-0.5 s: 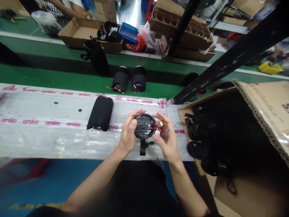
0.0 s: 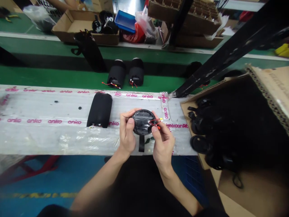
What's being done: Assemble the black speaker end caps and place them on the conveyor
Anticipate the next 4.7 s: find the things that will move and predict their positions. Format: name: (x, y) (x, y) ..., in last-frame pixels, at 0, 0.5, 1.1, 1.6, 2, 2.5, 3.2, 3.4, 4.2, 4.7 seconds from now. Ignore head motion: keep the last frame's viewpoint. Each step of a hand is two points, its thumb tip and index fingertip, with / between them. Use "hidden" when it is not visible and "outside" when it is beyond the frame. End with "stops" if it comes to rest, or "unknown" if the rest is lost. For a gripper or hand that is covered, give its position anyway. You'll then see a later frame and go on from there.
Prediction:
black cylindrical speaker body: (143, 124) (142, 122) (151, 70) (146, 56) (144, 53) stops
black end cap with strap: (144, 122) (142, 119) (156, 62) (148, 40) (146, 36) stops
black cylindrical speaker body: (116, 74) (116, 74) (109, 74) (83, 105) (83, 99) (76, 105) stops
black cylindrical speaker body: (136, 72) (136, 72) (136, 72) (136, 72) (123, 68) (153, 121) (153, 122) (154, 112) (154, 113) (158, 114)
black end cap with strap: hidden hidden hidden hidden hidden hidden hidden hidden (177, 132) (162, 125)
black end cap with strap: hidden hidden hidden hidden hidden hidden hidden hidden (185, 141) (173, 134)
left hand: (131, 118)/(136, 114) (132, 116)/(144, 110) (116, 69)/(104, 62) (85, 100)/(72, 88) (88, 89)/(80, 74) (151, 130)/(153, 104) (147, 127)/(141, 113) (145, 117)/(139, 104) (161, 121)/(157, 106) (163, 105)/(160, 105)
right hand: (152, 126)/(153, 115) (156, 127)/(154, 114) (143, 83)/(153, 72) (146, 64)/(151, 65) (119, 75)/(133, 70) (160, 130)/(155, 103) (150, 128)/(157, 113) (147, 119)/(154, 103) (174, 137)/(175, 138) (159, 131)/(160, 125)

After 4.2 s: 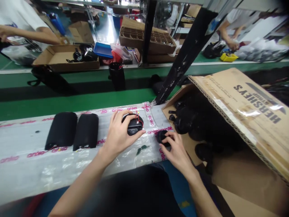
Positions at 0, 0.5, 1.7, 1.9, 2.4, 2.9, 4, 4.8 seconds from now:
black end cap with strap: (163, 137) (149, 133) (151, 118) (150, 118) (148, 118) (150, 118) (150, 117) (146, 121)
black end cap with strap: (166, 143) (152, 139) stops
left hand: (144, 130)/(137, 117) (142, 116)/(140, 116) (142, 118)/(140, 117) (139, 119)/(140, 120) (136, 120)/(138, 115) (137, 120)/(138, 121) (140, 124)/(141, 124) (136, 121)/(137, 121)
right hand: (162, 142)/(163, 142) (148, 139)/(148, 133) (157, 122)/(158, 129) (156, 120)/(158, 128) (154, 120)/(157, 128) (157, 119)/(156, 128) (159, 114)/(148, 116) (147, 125)/(148, 108)

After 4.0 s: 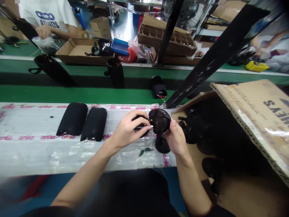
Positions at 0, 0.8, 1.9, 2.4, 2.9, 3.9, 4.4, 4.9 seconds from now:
black end cap with strap: (160, 121) (156, 124) (145, 124) (148, 124) (147, 125) (142, 126) stops
left hand: (149, 127)/(150, 126) (145, 122)/(146, 123) (134, 123)/(142, 118) (143, 127)/(147, 120) (145, 127)/(147, 119) (132, 121)/(137, 115) (134, 119)/(138, 117) (135, 119)/(145, 116)
right hand: (171, 119)/(158, 119) (158, 129)/(160, 111) (137, 137)/(143, 112) (140, 137)/(146, 111) (144, 139)/(145, 112) (150, 127)/(149, 121) (151, 127)/(151, 120) (151, 127)/(150, 117)

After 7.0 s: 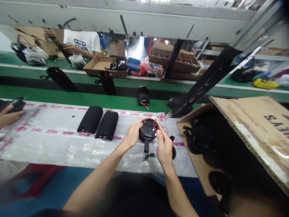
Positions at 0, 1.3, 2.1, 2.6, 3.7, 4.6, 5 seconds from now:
black cylindrical speaker body: (148, 131) (125, 81) stops
black end cap with strap: (149, 128) (123, 73) stops
black end cap with strap: (173, 153) (168, 150) (170, 137) (170, 137) (170, 137) (168, 138) (171, 130)
black cylindrical speaker body: (143, 96) (143, 96) (152, 112) (153, 126) (152, 129) (156, 123) (158, 125)
left hand: (143, 122)/(152, 120) (125, 91)/(123, 88) (156, 127)/(149, 107) (149, 136)/(144, 122) (151, 119)/(149, 121) (152, 130)/(158, 125) (160, 125)/(156, 125)
right hand: (158, 129)/(156, 121) (168, 158)/(167, 140) (153, 144)/(162, 124) (151, 137)/(157, 121) (157, 124)/(152, 124) (167, 144)/(166, 130) (180, 128)/(165, 122)

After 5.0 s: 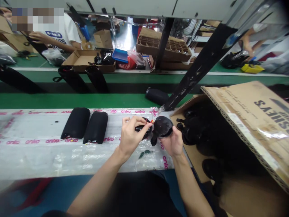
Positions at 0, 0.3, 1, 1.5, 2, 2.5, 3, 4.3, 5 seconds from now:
black end cap with strap: (163, 127) (166, 123) (159, 126) (156, 125) (154, 126) (139, 128) (139, 126) (137, 125) (139, 127)
left hand: (151, 123)/(146, 123) (151, 123)/(152, 124) (152, 123)/(152, 125) (148, 123)/(150, 124) (146, 125)/(150, 125) (143, 129)/(145, 122) (134, 121)/(141, 116) (129, 124)/(132, 122) (128, 128)/(135, 120)
right hand: (171, 124)/(157, 118) (178, 121)/(163, 111) (165, 129)/(159, 114) (163, 122)/(155, 116) (167, 122)/(154, 117) (141, 142)/(144, 115) (140, 138)/(147, 113) (148, 127)/(147, 123) (148, 131)/(146, 125)

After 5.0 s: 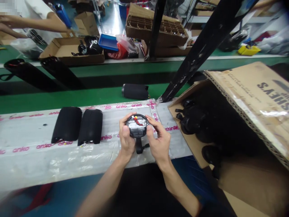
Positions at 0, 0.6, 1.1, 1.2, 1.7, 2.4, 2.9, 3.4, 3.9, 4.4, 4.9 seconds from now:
black end cap with strap: (137, 125) (134, 129) (134, 131) (136, 130) (133, 127) (129, 130) (136, 108) (126, 58) stops
black cylindrical speaker body: (137, 128) (136, 127) (137, 129) (138, 129) (134, 128) (130, 131) (136, 115) (131, 71) (128, 72) stops
black cylindrical speaker body: (135, 92) (135, 92) (135, 92) (135, 92) (135, 92) (135, 92) (120, 86) (112, 120) (129, 127) (133, 130) (133, 129)
left hand: (124, 125)/(132, 116) (131, 117)/(140, 112) (127, 120)/(133, 113) (131, 121)/(135, 112) (138, 137)/(134, 112) (128, 107)/(132, 101) (126, 96)/(122, 79) (131, 133)/(111, 104) (138, 137)/(123, 115) (132, 135)/(125, 120) (130, 134)/(126, 119)
right hand: (147, 126)/(145, 120) (148, 121)/(146, 114) (150, 121)/(146, 113) (153, 121)/(149, 113) (149, 121)/(147, 113) (154, 124)/(147, 115) (134, 123)/(141, 107) (131, 75)/(135, 71) (146, 125)/(145, 107) (137, 135)/(142, 119) (136, 135)/(141, 119)

